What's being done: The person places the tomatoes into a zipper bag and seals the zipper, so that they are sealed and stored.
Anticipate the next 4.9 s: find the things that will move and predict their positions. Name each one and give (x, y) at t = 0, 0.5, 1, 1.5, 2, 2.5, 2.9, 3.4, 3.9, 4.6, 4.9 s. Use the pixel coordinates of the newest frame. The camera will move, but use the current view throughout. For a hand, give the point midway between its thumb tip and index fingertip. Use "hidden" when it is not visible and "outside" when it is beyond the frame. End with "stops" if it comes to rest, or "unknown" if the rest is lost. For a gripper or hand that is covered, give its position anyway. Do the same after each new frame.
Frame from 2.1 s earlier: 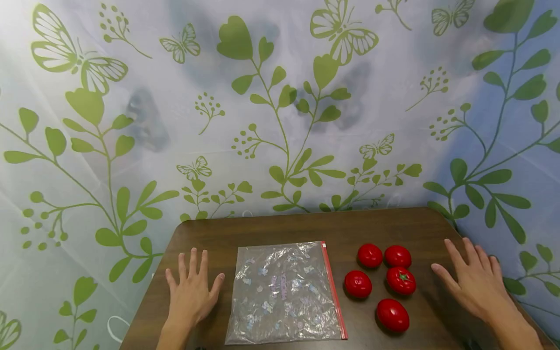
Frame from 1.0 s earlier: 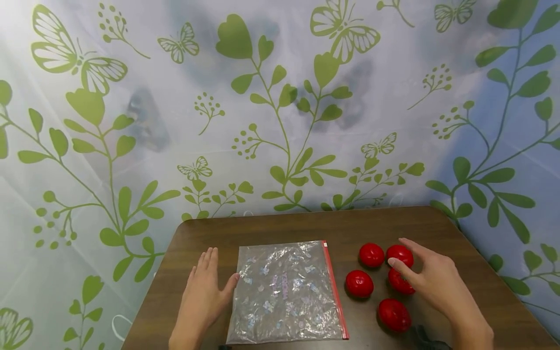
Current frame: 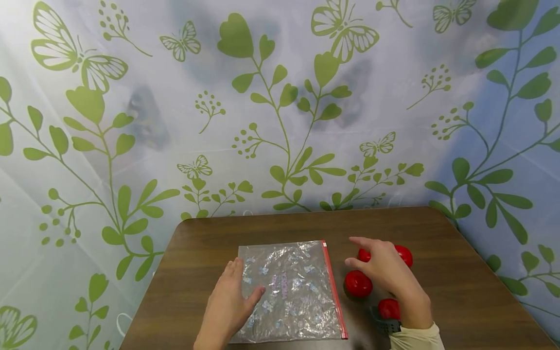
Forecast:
clear zipper bag with red seal: (285, 291) (285, 291) (286, 290) (281, 289) (276, 288) (268, 284) (267, 283) (266, 283) (266, 282) stops
left hand: (256, 275) (267, 284) (273, 296) (272, 299) (267, 298) (258, 296) (256, 295) stops
right hand: (352, 252) (339, 260) (334, 263) (331, 264) (328, 264) (324, 265) (322, 265) (318, 264) (316, 265) (309, 259) (310, 259)

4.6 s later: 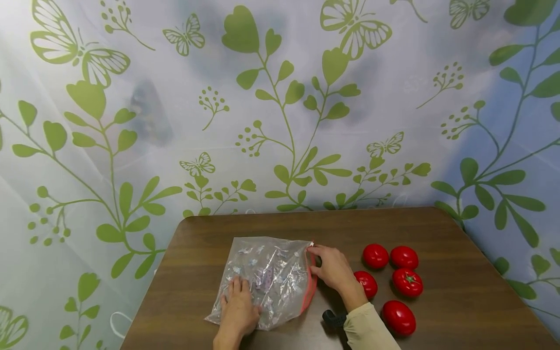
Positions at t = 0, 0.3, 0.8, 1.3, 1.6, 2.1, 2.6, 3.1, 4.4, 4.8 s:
left hand: (256, 295) (255, 292) (274, 285) (302, 288) (311, 290) (309, 292) (313, 297) (310, 307) (304, 293) (302, 291)

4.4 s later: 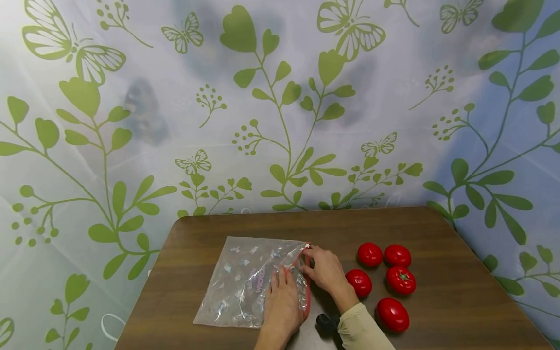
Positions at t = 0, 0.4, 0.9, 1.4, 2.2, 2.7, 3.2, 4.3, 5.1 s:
clear zipper bag with red seal: (256, 282) (257, 281) (257, 281) (258, 280) (258, 282) (260, 285) (256, 278) (259, 268) (259, 268)
left hand: (300, 292) (299, 289) (299, 289) (301, 287) (300, 289) (301, 291) (298, 287) (298, 275) (298, 275)
right hand: (305, 262) (305, 261) (306, 259) (315, 257) (356, 267) (382, 282) (393, 288) (412, 294) (399, 297)

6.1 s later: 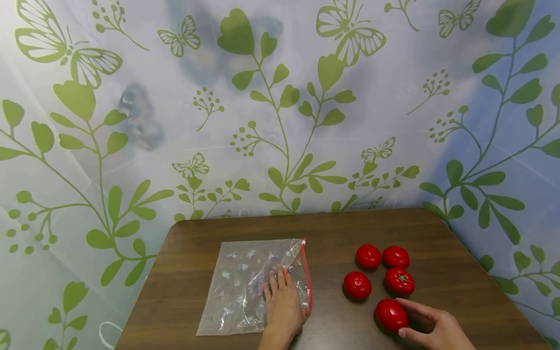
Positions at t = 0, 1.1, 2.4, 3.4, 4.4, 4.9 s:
smooth red tomato: (391, 316) (395, 314) (367, 283) (331, 261) (310, 280) (305, 281)
right hand: (404, 316) (408, 315) (378, 282) (340, 262) (316, 279) (310, 281)

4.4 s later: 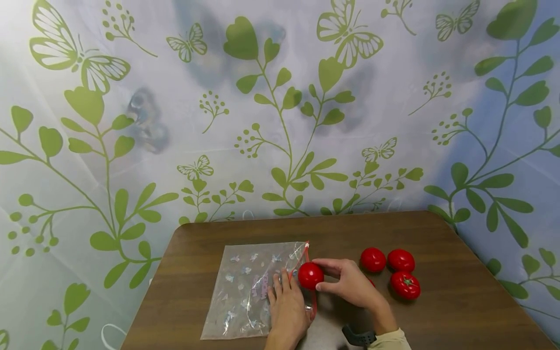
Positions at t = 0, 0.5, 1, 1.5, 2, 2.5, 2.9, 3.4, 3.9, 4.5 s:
smooth red tomato: (311, 275) (306, 276) (301, 278) (297, 278) (288, 279) (285, 279) stops
left hand: (305, 296) (305, 295) (305, 292) (303, 288) (303, 286) (302, 286) (299, 284) (301, 287) stops
right hand: (318, 274) (312, 276) (308, 279) (303, 279) (296, 280) (296, 280) (293, 284) (304, 276) (329, 272) (353, 272)

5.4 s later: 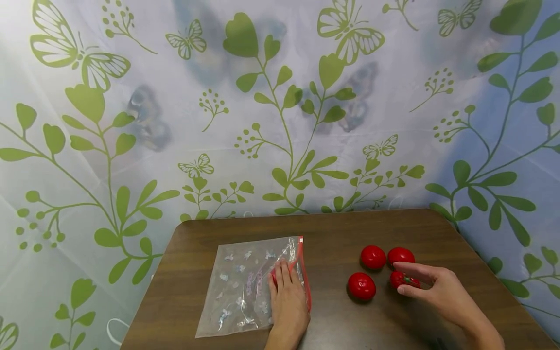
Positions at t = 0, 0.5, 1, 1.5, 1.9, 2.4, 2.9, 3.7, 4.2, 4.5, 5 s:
red tomato with green stem: (404, 282) (404, 282) (404, 282) (404, 282) (404, 283) (406, 285) (401, 281) (362, 275) (345, 271) (338, 270) (327, 268)
right hand: (401, 277) (428, 282) (427, 284) (419, 285) (416, 284) (417, 285) (410, 281) (372, 273) (355, 271) (347, 269) (336, 266)

